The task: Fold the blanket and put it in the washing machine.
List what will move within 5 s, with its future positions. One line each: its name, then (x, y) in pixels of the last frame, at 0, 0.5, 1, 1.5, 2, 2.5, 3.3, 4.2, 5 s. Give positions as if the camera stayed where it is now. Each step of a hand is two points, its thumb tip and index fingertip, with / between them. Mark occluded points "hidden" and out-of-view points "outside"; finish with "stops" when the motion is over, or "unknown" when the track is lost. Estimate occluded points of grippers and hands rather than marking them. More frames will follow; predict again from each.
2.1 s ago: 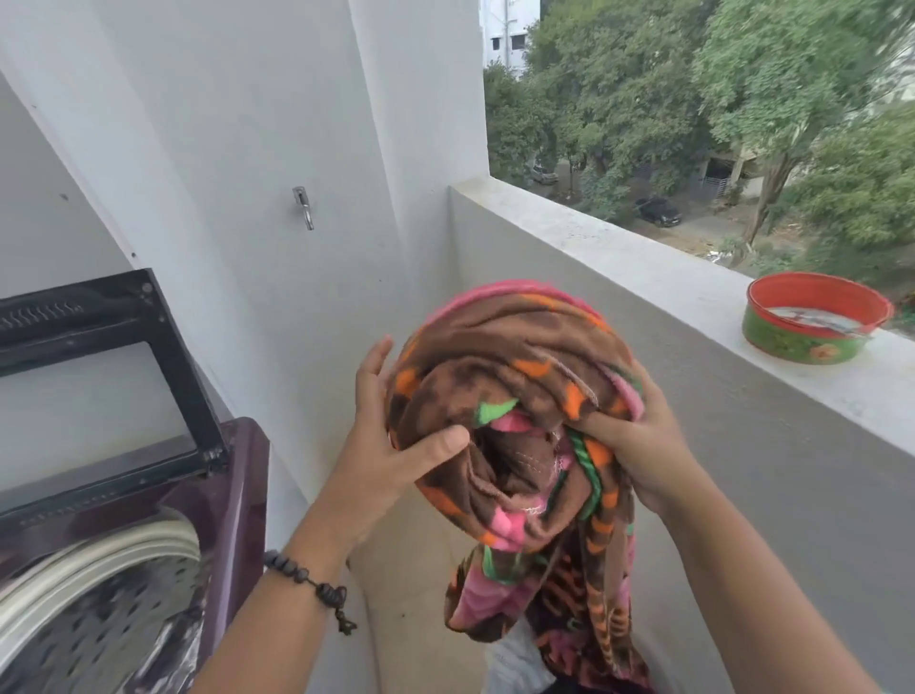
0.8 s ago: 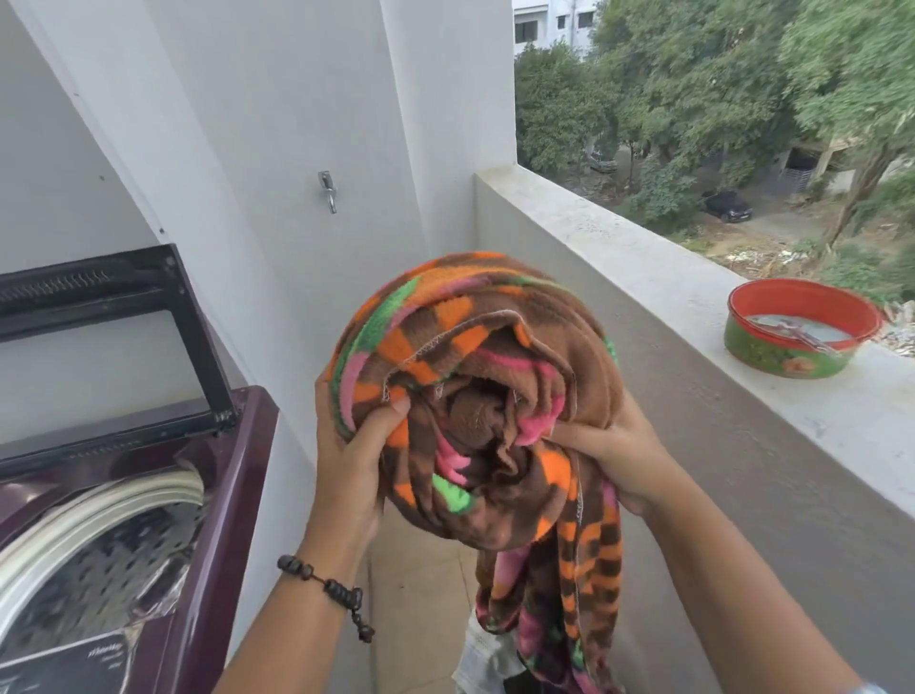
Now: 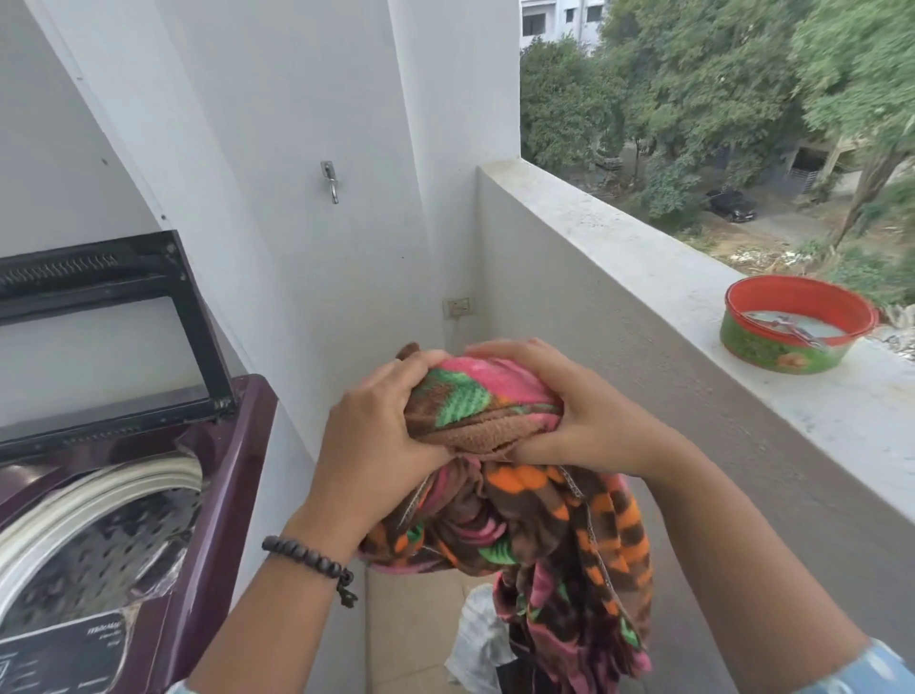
brown, pink and orange patterned blanket: (508, 486) (440, 363) (494, 403) (507, 455) (479, 383) (481, 385) (500, 417) (464, 400) (404, 327)
left hand: (473, 438)/(459, 353) (360, 342)/(329, 318) (429, 438)/(382, 352) (494, 429)/(472, 328) (398, 342)/(333, 298) (438, 389)/(369, 319) (470, 401)/(440, 318) (357, 394)/(344, 318) (332, 366)/(268, 342)
right hand: (496, 452)/(468, 355) (541, 430)/(554, 324) (532, 390)/(557, 320) (501, 414)/(477, 345) (580, 421)/(605, 296) (539, 405)/(546, 338) (509, 407)/(522, 274) (586, 340)/(589, 304) (493, 406)/(507, 338)

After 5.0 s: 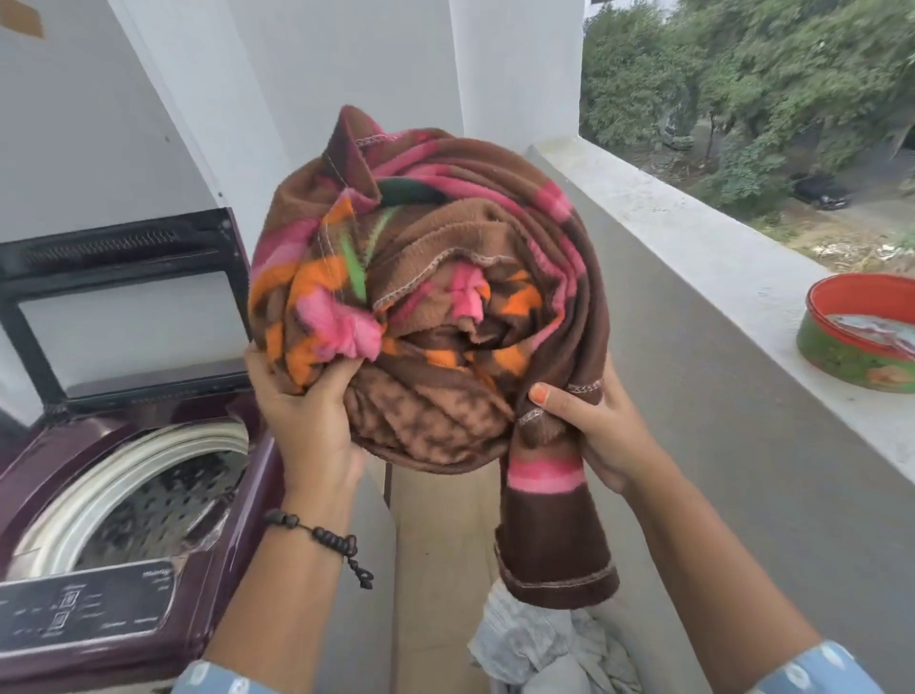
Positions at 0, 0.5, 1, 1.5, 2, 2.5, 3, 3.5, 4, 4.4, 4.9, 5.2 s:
brown, pink and orange patterned blanket: (436, 315) (306, 300) (117, 314) (24, 357) (160, 516) (193, 512) (202, 513) stops
left hand: (362, 350)/(301, 322) (247, 350)/(175, 319) (60, 363)/outside outside (114, 513)/(89, 507) (168, 481)/(158, 499) (187, 499)/(163, 487) (181, 499)/(161, 475) (169, 478)/(137, 449) (175, 477)/(140, 443) (226, 449)/(191, 414) (277, 433)/(248, 400)
right hand: (526, 403)/(547, 331) (390, 373)/(422, 320) (211, 371)/(239, 328) (121, 399)/(155, 357) (169, 497)/(189, 479) (194, 475)/(219, 447) (195, 492)/(210, 462) (191, 493)/(200, 461) (179, 492)/(178, 453) (173, 488)/(175, 446) (225, 462)/(222, 421) (274, 449)/(284, 410)

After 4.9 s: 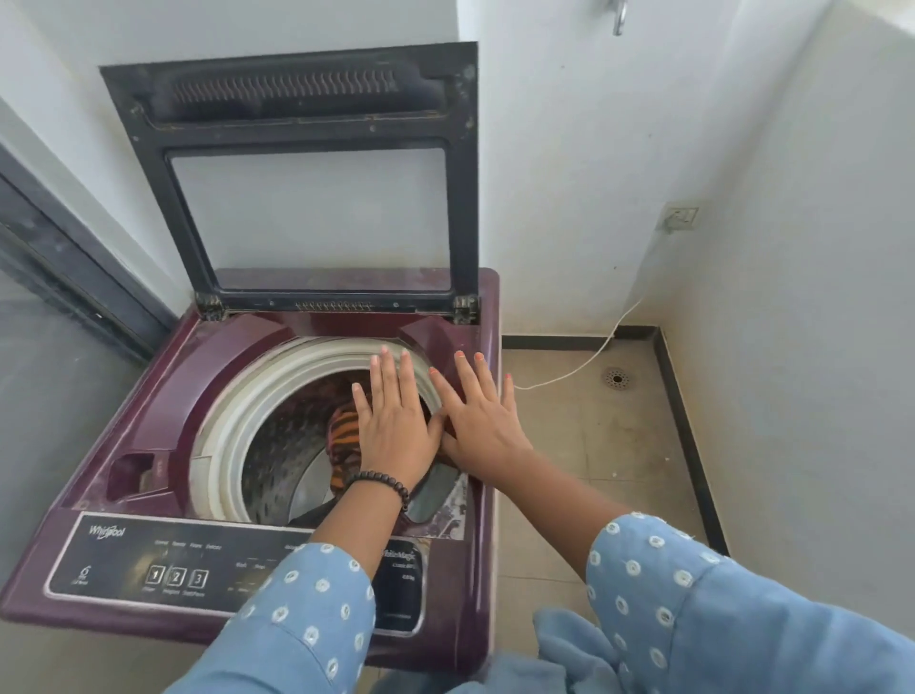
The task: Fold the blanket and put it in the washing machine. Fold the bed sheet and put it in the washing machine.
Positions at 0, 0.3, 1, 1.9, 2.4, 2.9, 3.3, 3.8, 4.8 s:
white and grey patterned bed sheet: (707, 621) (707, 621) (707, 621) (707, 621) (707, 621) (782, 615) (864, 611) outside outside
left hand: (442, 402)/(399, 349) (520, 399)/(481, 347) (734, 537)/(715, 472) (684, 648)/(675, 597) (665, 659)/(658, 612) (667, 650)/(670, 593) (718, 632)/(721, 579) (839, 619)/(844, 585) outside
right hand: (441, 419)/(435, 364) (513, 417)/(520, 365) (751, 554)/(789, 517) (682, 672)/(695, 658) (660, 686)/(652, 662) (704, 645)/(689, 637) (771, 642)/(770, 633) outside (863, 614)/(841, 617)

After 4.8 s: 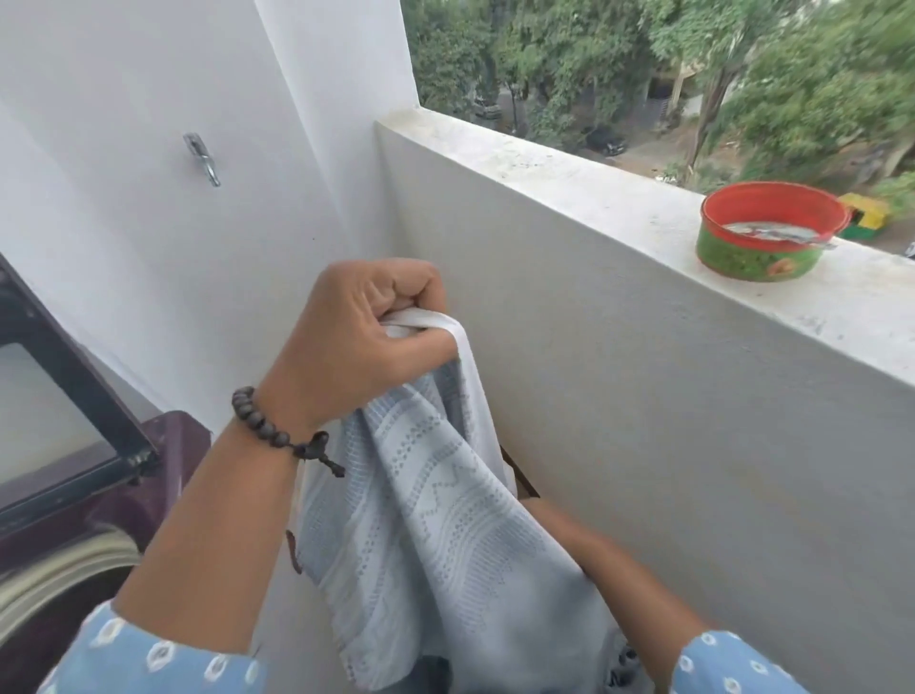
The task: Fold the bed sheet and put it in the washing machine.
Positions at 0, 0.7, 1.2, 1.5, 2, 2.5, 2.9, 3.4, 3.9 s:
white and grey patterned bed sheet: (450, 537) (480, 500) (403, 506) (389, 516) (319, 506) (302, 549) (292, 549) (260, 543) (145, 652)
left hand: (440, 335)/(418, 343) (445, 315)/(457, 304) (323, 271)/(281, 309) (221, 247)/(191, 294) unknown
right hand: (507, 528)/(506, 538) (462, 348)/(482, 365) (545, 524)/(535, 511) (591, 564)/(600, 559) (471, 553)/(464, 567) (446, 273)/(449, 323) (423, 223)/(423, 277) (443, 192)/(455, 263) (131, 491)/(216, 438)

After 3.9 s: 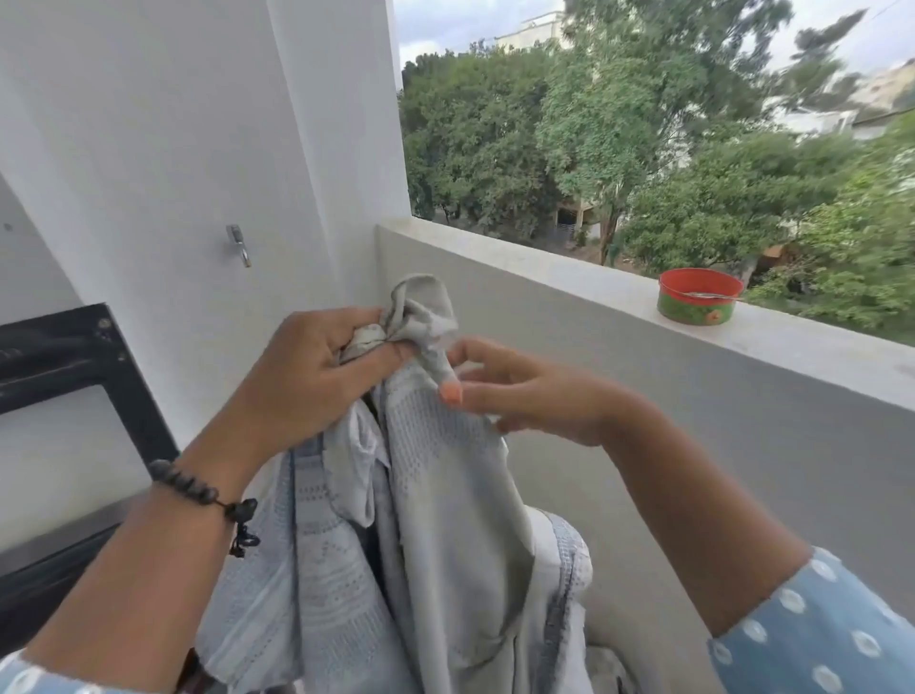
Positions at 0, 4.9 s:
white and grey patterned bed sheet: (415, 522) (631, 426)
left hand: (426, 343)/(427, 331) (584, 301)/(550, 242)
right hand: (440, 393)/(433, 391) (660, 364)/(643, 347)

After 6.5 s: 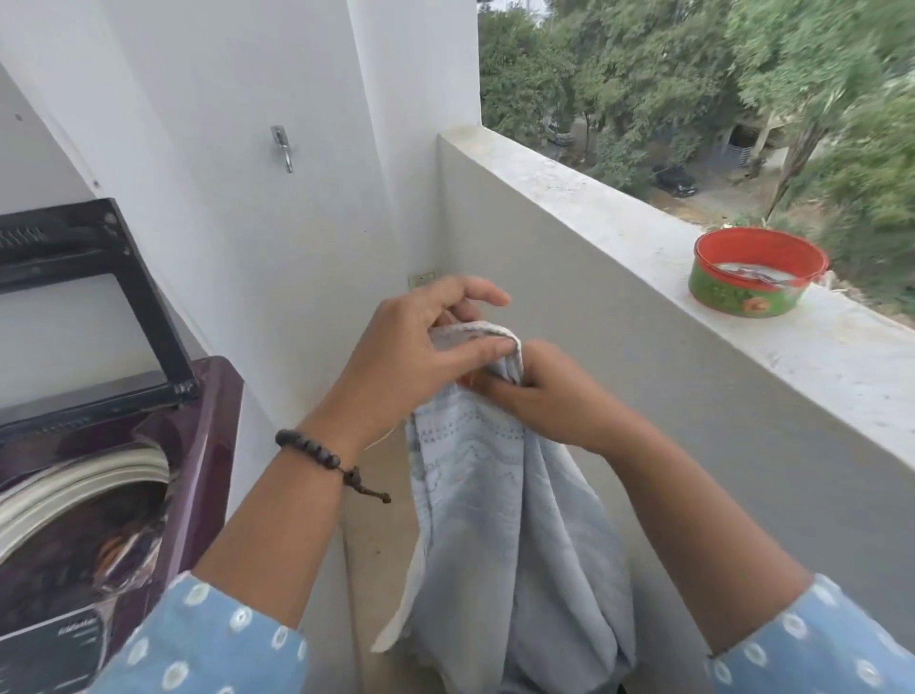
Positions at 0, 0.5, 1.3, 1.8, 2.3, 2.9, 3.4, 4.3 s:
white and grey patterned bed sheet: (512, 522) (525, 445) (501, 546) (485, 430) (447, 447) (516, 427) (560, 479) (502, 495)
left hand: (510, 346)/(507, 303) (446, 436)/(438, 461) (483, 399)/(460, 366) (434, 421)/(432, 432) (444, 307)/(430, 300) (394, 404)/(398, 421) (516, 342)/(490, 343) (252, 393)/(281, 408)
right hand: (455, 371)/(469, 378) (550, 248)/(523, 272) (468, 372)/(479, 396) (415, 196)/(408, 249) (423, 351)/(410, 308) (509, 238)/(500, 269) (494, 357)/(497, 372) (531, 418)/(543, 403)

